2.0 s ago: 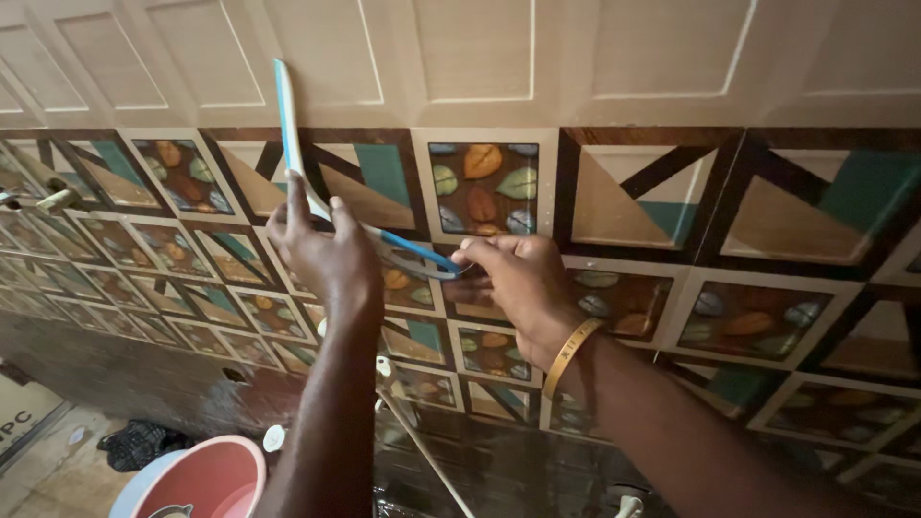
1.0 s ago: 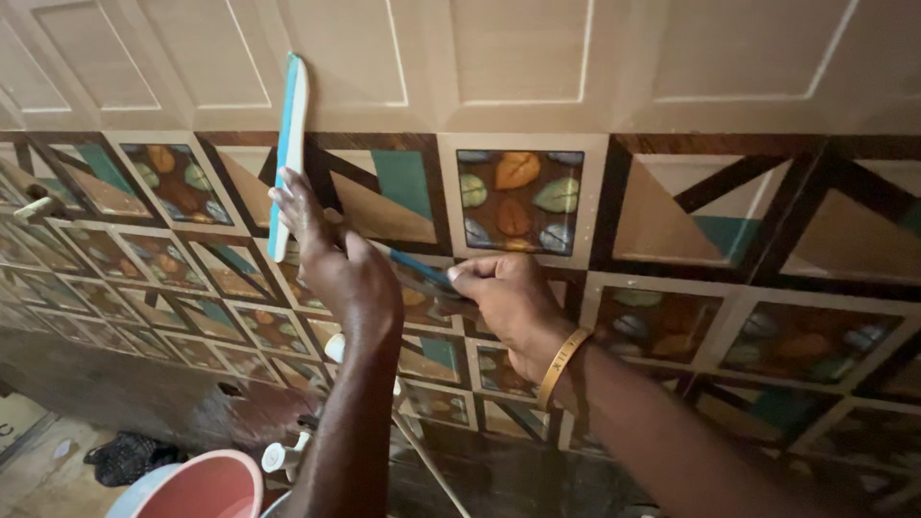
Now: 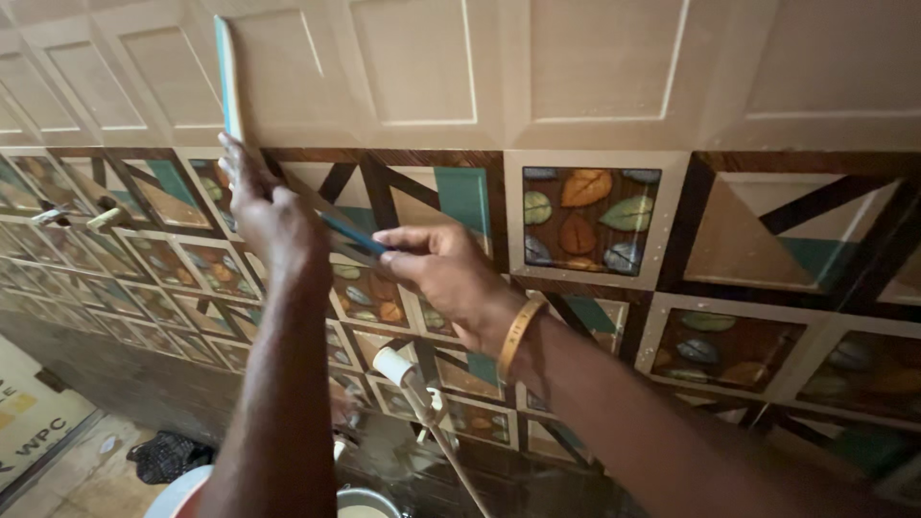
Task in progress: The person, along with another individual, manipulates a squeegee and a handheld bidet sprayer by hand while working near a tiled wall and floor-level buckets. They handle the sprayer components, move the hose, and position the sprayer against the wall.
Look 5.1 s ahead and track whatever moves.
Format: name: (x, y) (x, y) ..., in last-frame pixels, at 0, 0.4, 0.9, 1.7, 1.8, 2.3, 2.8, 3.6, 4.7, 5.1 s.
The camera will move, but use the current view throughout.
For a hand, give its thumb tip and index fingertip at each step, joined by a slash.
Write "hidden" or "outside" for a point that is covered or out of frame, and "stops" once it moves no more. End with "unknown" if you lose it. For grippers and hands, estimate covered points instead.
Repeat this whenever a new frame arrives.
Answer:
blue and white squeegee: (281, 183) (242, 193) (255, 205) (321, 227) (333, 227) (396, 236) (475, 210) (480, 209) (339, 210) (346, 216)
left hand: (273, 191)/(225, 136) (237, 188)/(191, 142) (256, 184)/(202, 147) (329, 207)/(277, 178) (342, 218)/(291, 187) (389, 212)/(343, 171) (459, 233)/(447, 153) (455, 236)/(474, 162) (351, 224)/(302, 158) (355, 220)/(295, 160)
right hand: (385, 262)/(372, 250) (342, 258)/(336, 242) (378, 250)/(368, 240) (449, 269)/(433, 267) (458, 275)/(443, 270) (505, 287)/(490, 281) (510, 305)/(514, 314) (477, 303)/(454, 309) (383, 274)/(395, 304) (412, 273)/(420, 287)

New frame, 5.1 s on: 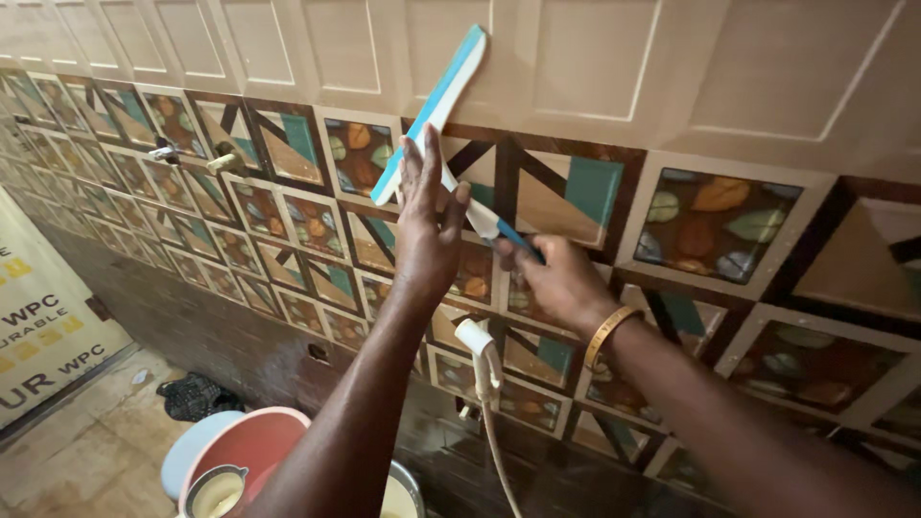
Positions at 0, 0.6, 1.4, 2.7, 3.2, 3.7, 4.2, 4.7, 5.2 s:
blue and white squeegee: (458, 187) (479, 185) (533, 194) (541, 203) (539, 208) (538, 219) (564, 289) (568, 334) (577, 357)
left hand: (468, 191)/(429, 126) (483, 173)/(427, 127) (537, 182)/(470, 145) (549, 193)/(481, 149) (551, 210)/(490, 163) (546, 220)/(493, 182) (565, 286)/(514, 245) (572, 332)/(529, 301) (578, 353)/(541, 325)
right hand: (509, 251)/(508, 267) (558, 226)/(564, 246) (644, 229)/(635, 241) (629, 249)/(624, 252) (608, 251)/(608, 251) (612, 257)/(602, 243) (632, 334)/(620, 320) (630, 374)/(619, 358) (636, 397)/(624, 379)

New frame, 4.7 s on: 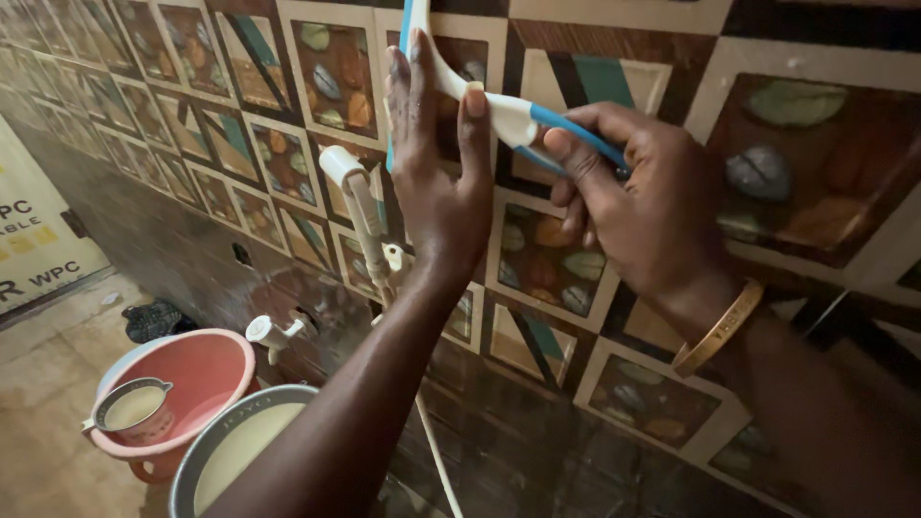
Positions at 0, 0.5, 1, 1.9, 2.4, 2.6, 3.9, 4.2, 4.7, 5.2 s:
blue and white squeegee: (465, 94) (478, 135) (479, 140) (538, 166) (553, 194) (535, 221) (562, 221) (575, 239) (605, 272) (598, 242)
left hand: (479, 108)/(416, 52) (488, 145)/(432, 92) (493, 153)/(433, 100) (505, 148)/(475, 120) (510, 191)/(481, 148) (502, 233)/(467, 179) (589, 247)/(490, 174) (616, 275)/(499, 183) (647, 307)/(540, 200) (639, 287)/(532, 180)
right hand: (548, 140)/(543, 141) (556, 185)/(549, 179) (564, 195)/(558, 190) (595, 195)/(586, 184) (619, 221)/(608, 213) (616, 271)/(607, 245) (656, 272)/(650, 256) (659, 304)/(652, 292) (655, 348)/(655, 316) (646, 311)/(662, 313)

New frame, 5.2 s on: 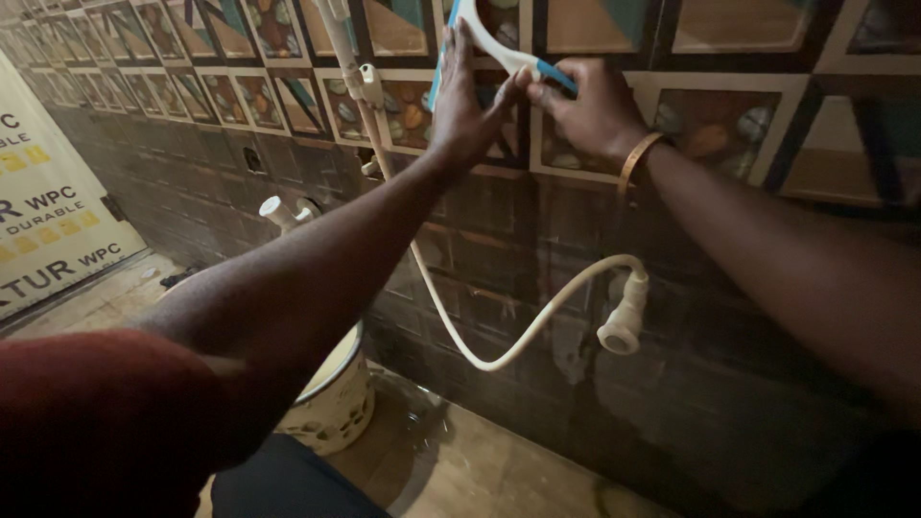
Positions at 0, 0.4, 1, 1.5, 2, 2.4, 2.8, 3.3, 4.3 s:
blue and white squeegee: (494, 49) (494, 21) (541, 66) (582, 82) (589, 80) (591, 66) (586, 81) (574, 83) (562, 91)
left hand: (527, 81)/(450, 19) (491, 3)/outside (573, 75)/(525, 15) (594, 66)/(589, 74) (608, 74)/(588, 50) (613, 98)/(585, 22) (605, 118)/(584, 38) (591, 110)/(565, 38) (585, 132)/(534, 68)
right hand: (528, 89)/(545, 99) (504, 39)/(519, 53) (564, 142)/(574, 163) (592, 105)/(583, 116) (593, 124)/(581, 137) (596, 158)/(582, 171) (586, 172)/(577, 187) (579, 167)/(569, 178) (592, 161)/(569, 177)

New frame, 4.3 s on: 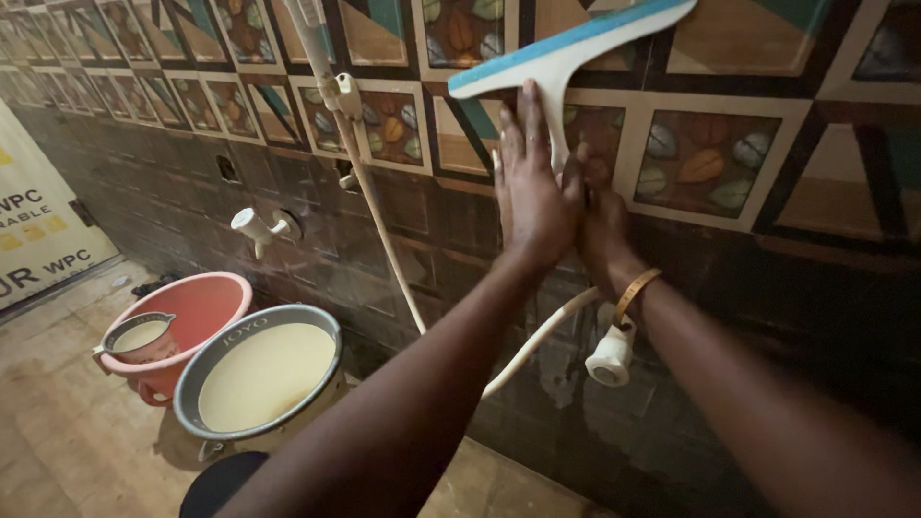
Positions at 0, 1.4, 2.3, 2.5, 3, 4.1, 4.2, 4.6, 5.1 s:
blue and white squeegee: (554, 104) (521, 130) (514, 104) (487, 108) (491, 112) (573, 103) (561, 101) (509, 103) (489, 110)
left hand: (579, 148)/(523, 79) (560, 134)/(478, 109) (547, 89)/(467, 97) (518, 91)/(445, 103) (523, 104)/(447, 106) (597, 115)/(514, 88) (587, 110)/(505, 89) (545, 81)/(457, 78) (519, 93)/(441, 92)
right hand: (586, 177)/(563, 194) (578, 177)/(575, 188) (619, 101)/(615, 103) (579, 96)/(579, 92) (587, 110)/(584, 105) (697, 111)/(704, 110) (681, 116)/(689, 115) (602, 119)/(596, 125) (578, 125)/(567, 133)

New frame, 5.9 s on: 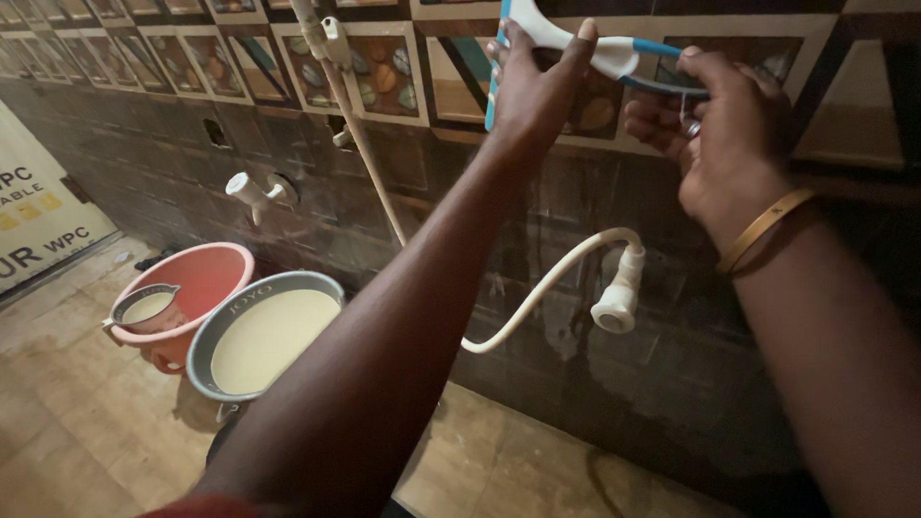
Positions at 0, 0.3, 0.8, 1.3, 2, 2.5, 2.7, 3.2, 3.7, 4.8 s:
blue and white squeegee: (561, 42) (550, 46) (508, 30) (546, 24) (507, 5) (547, 23) (558, 24) (507, 52) (563, 55) (532, 72)
left hand: (589, 38)/(506, 22) (584, 37)/(491, 22) (540, 17)/(453, 9) (577, 14)/(541, 18) outside (573, 24)/(481, 14) (587, 25)/(493, 8) (536, 47)/(450, 40) (594, 49)/(502, 43) (556, 63)/(482, 66)
right hand: (689, 56)/(682, 64) (673, 59)/(664, 63) (607, 52)/(591, 62) (662, 48)/(638, 62) (617, 5)/(607, 4) (676, 19)/(675, 22) (690, 18)/(699, 24) (615, 42)/(613, 44) (703, 38)/(703, 43) (668, 60)/(660, 71)

